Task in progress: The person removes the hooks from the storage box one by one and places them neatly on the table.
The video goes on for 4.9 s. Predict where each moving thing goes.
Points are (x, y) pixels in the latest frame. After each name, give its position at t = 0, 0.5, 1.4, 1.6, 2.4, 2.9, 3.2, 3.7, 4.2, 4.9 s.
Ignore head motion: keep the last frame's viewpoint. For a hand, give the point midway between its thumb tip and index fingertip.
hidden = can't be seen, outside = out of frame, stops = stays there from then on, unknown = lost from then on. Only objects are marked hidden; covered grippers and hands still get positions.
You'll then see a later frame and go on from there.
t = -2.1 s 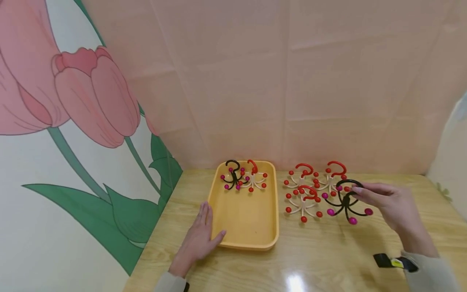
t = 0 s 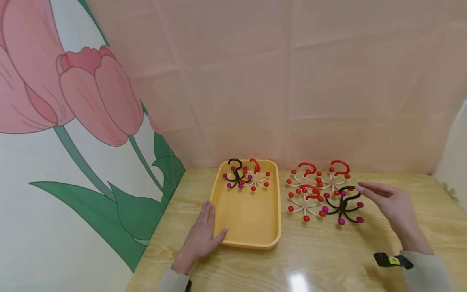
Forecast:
red and cream hook with red balls: (255, 176) (255, 176) (255, 176) (255, 176) (255, 176) (256, 175) (256, 174) (257, 172) (258, 166) (267, 164)
right hand: (367, 185) (343, 173) (278, 164) (276, 163) (266, 166) (264, 167) (264, 167) (266, 163) (268, 154) (279, 148)

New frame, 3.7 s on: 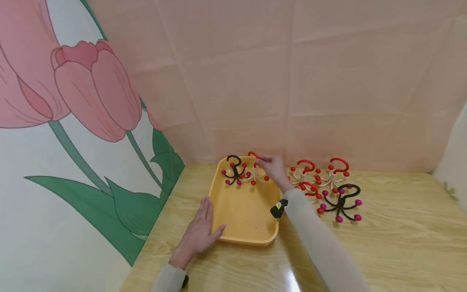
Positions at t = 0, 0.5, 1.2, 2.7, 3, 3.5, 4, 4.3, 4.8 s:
red and cream hook with red balls: (255, 170) (256, 163) (264, 162) (314, 218) (313, 225) (309, 226) stops
right hand: (264, 160) (266, 151) (277, 146) (336, 202) (331, 209) (328, 212) stops

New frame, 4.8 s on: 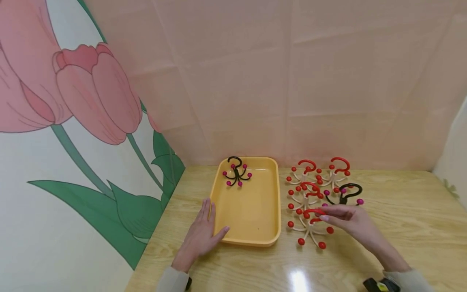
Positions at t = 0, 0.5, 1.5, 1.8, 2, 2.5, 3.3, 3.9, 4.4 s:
right hand: (330, 212) (324, 196) (272, 175) (261, 166) (257, 161) (257, 159) (249, 160) (245, 164) (243, 163)

